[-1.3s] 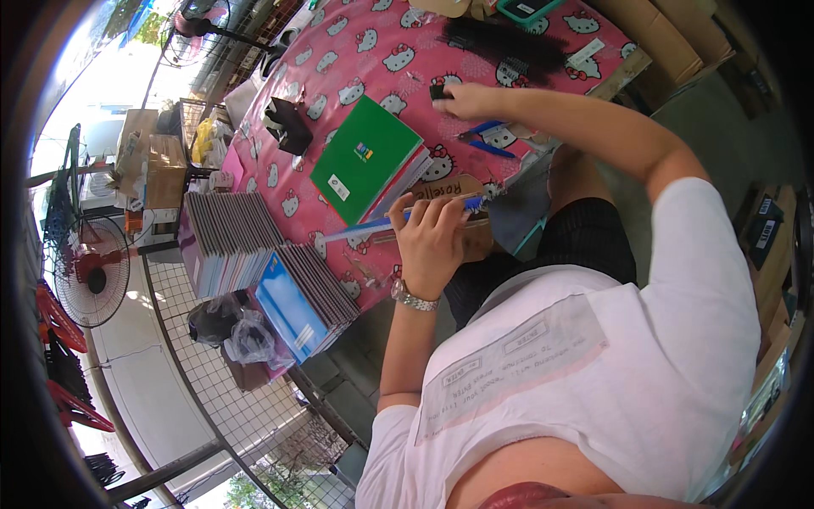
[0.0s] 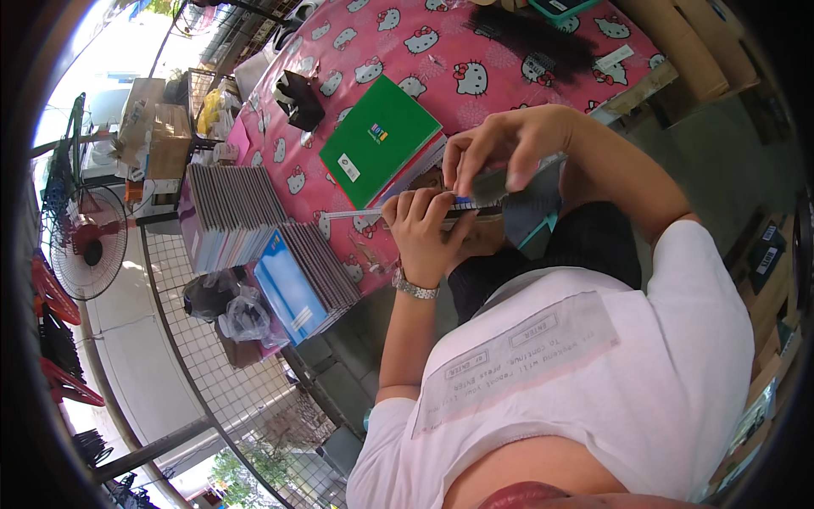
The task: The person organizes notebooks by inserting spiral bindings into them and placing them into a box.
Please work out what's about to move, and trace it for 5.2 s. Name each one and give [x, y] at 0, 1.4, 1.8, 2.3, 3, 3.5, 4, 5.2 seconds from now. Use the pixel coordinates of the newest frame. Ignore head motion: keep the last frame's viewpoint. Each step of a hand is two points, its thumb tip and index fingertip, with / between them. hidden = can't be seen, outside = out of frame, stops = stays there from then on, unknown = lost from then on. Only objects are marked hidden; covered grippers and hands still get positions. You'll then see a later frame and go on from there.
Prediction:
dark blue notebook: [401, 211] [390, 221] [380, 221] [406, 216] [400, 225] [411, 228] [345, 228] [384, 222]
dark curved rubber pad: [487, 186] [428, 199] [398, 192] [415, 184] [383, 197] [395, 193] [467, 83] [467, 83]
black spiral coil: [481, 204] [509, 187] [491, 186] [489, 191] [473, 195] [465, 200] [390, 151] [402, 149]
left hand: [472, 210]/[452, 198] [434, 211]/[406, 198] [407, 211]/[375, 202] [426, 207]/[400, 198] [396, 215]/[380, 199] [394, 206]/[379, 195] [360, 207]/[354, 208] [366, 219]/[358, 208]
right hand: [517, 201]/[467, 203] [459, 207]/[411, 206] [433, 200]/[387, 202] [447, 203]/[408, 197] [418, 205]/[383, 201] [425, 199]/[394, 198] [511, 138]/[494, 111] [387, 245]/[372, 222]

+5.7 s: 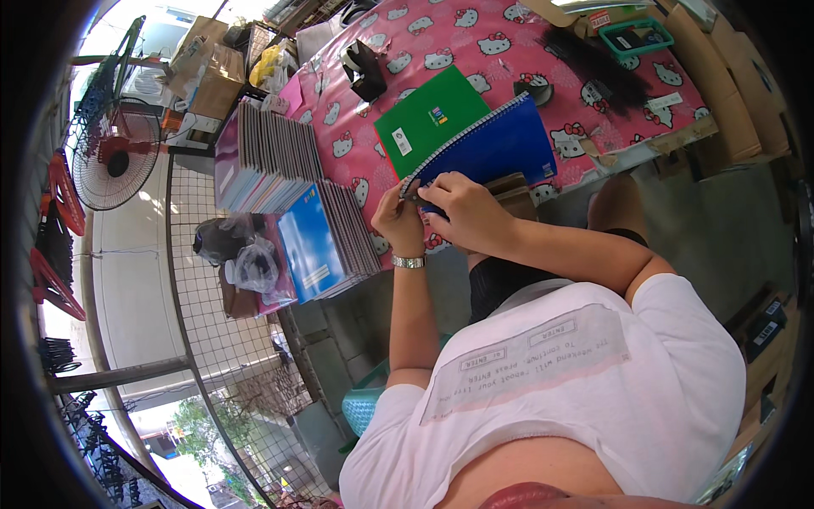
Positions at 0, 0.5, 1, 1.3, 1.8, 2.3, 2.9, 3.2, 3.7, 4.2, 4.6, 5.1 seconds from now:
dark blue notebook: [493, 149] [487, 151] [270, 265] [307, 244] [309, 240] [318, 234] stops
green notebook: [430, 118] [430, 118] [430, 118] [430, 118] [430, 118] [440, 115] [461, 134] [482, 150] [479, 146] [479, 174] [466, 181] [467, 176]
blue-handled pliers: [426, 204] [431, 227] [550, 150] [574, 152] stops
black spiral coil: hidden hidden hidden hidden hidden [543, 54] [583, 83] [570, 111] [547, 154] [526, 192] [526, 185] [527, 172]
left hand: [412, 192]/[408, 179] [408, 193]/[400, 182] [263, 202]/[263, 195] [296, 236]/[282, 225] [305, 246]/[289, 245] [452, 150]/[446, 127] [389, 143]/[404, 115] [405, 161]/[420, 136] [415, 159]/[432, 132] [444, 181]/[449, 161] [496, 183]/[492, 166] [498, 184]/[494, 169]
right hand: [432, 217]/[426, 194] [417, 213]/[417, 218] [552, 153]/[551, 137] [574, 70]/[579, 60] [584, 48]/[588, 46] [551, 69]/[533, 46] [580, 93]/[562, 72] [541, 186]/[525, 154] [516, 196]/[519, 147] [514, 228]/[523, 183] [529, 186]/[524, 151] [532, 175]/[511, 170]

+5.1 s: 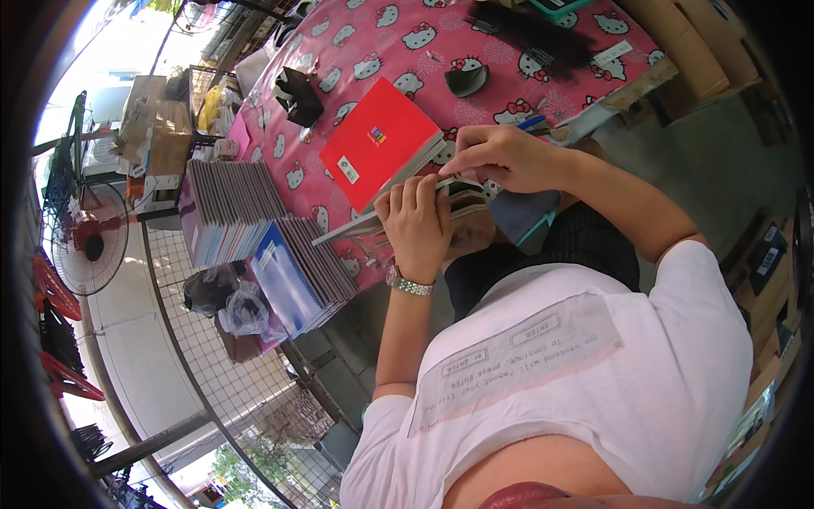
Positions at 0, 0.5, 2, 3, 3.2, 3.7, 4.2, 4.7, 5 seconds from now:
green notebook: [384, 214] [383, 212] [386, 216] [401, 214] [403, 216] [409, 212] [429, 204] [434, 200] [440, 205]
dark curved rubber pad: [466, 80] [466, 80] [443, 182] [420, 188] [405, 192] [393, 183] [411, 191] [397, 187] [390, 202]
black spiral coil: [467, 174] [469, 172] [469, 193] [441, 202] [448, 196] [464, 171] [488, 184] [480, 172] [476, 189]
left hand: [442, 191]/[434, 177] [449, 183]/[436, 165] [451, 204]/[424, 195] [421, 209]/[396, 199] [413, 215]/[389, 206] [400, 213]/[371, 211] [413, 212]/[389, 205] [409, 217]/[381, 208] [381, 227]/[364, 216]
right hand: [474, 175]/[449, 177] [465, 179]/[438, 139] [475, 188]/[437, 190] [442, 191]/[405, 195] [429, 195]/[396, 200] [411, 194]/[382, 195] [432, 192]/[398, 202] [418, 189]/[388, 188] [403, 200]/[376, 209]

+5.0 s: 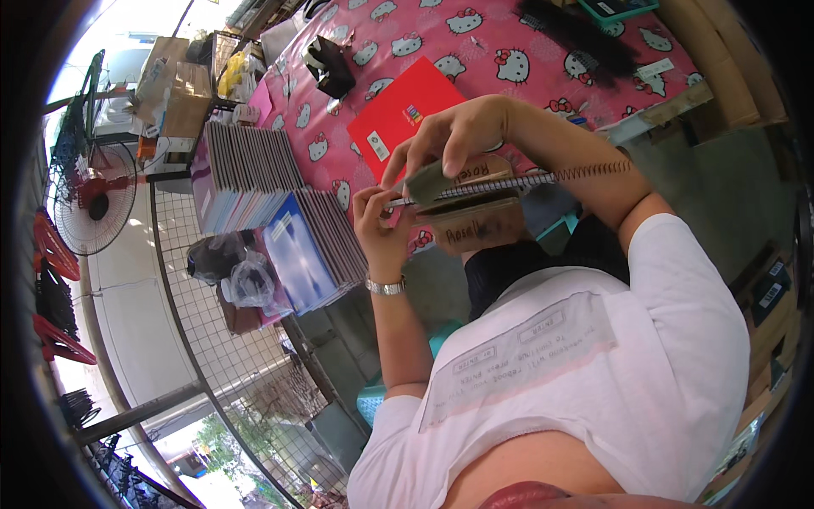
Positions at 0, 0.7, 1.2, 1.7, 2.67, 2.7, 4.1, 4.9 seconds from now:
green notebook: [471, 193] [469, 194] [468, 174] [464, 166] [336, 173] [307, 193] [296, 258] [296, 258]
red notebook: [403, 115] [403, 115] [403, 115] [403, 115] [403, 115] [403, 115] [416, 117] [419, 119]
blue-handled pliers: [563, 146] [563, 146] [563, 146] [612, 136] [468, 182] [478, 157] [556, 133] [556, 133]
dark curved rubber pad: [429, 183] [420, 184] [508, 75] stops
black spiral coil: [521, 182] [495, 186] [454, 164] [450, 147] [272, 191] [242, 215] hidden hidden
black spiral coil: hidden hidden hidden hidden hidden hidden [580, 21] [568, 59]
left hand: [411, 209]/[395, 195] [407, 210]/[394, 195] [383, 195]/[378, 188] [381, 198]/[375, 188] [291, 257]/[289, 252] [277, 273]/[276, 269] [439, 152]/[434, 139] [429, 149]/[431, 133]
right hand: [446, 183]/[414, 189] [445, 186]/[413, 187] [509, 94]/[505, 68] [591, 148]/[611, 104] [457, 194]/[448, 154] [472, 177]/[464, 138] [573, 17]/[575, 8] [564, 60]/[560, 57]

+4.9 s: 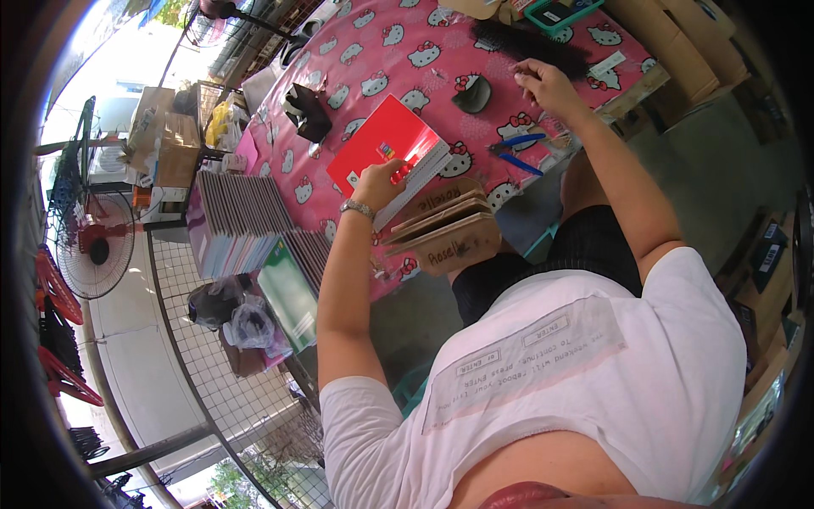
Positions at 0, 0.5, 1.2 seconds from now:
black spiral coil: [519, 74] [432, 132] [418, 142]
right hand: [515, 75]/[512, 73] [447, 149]/[443, 140] [436, 152]/[437, 147]

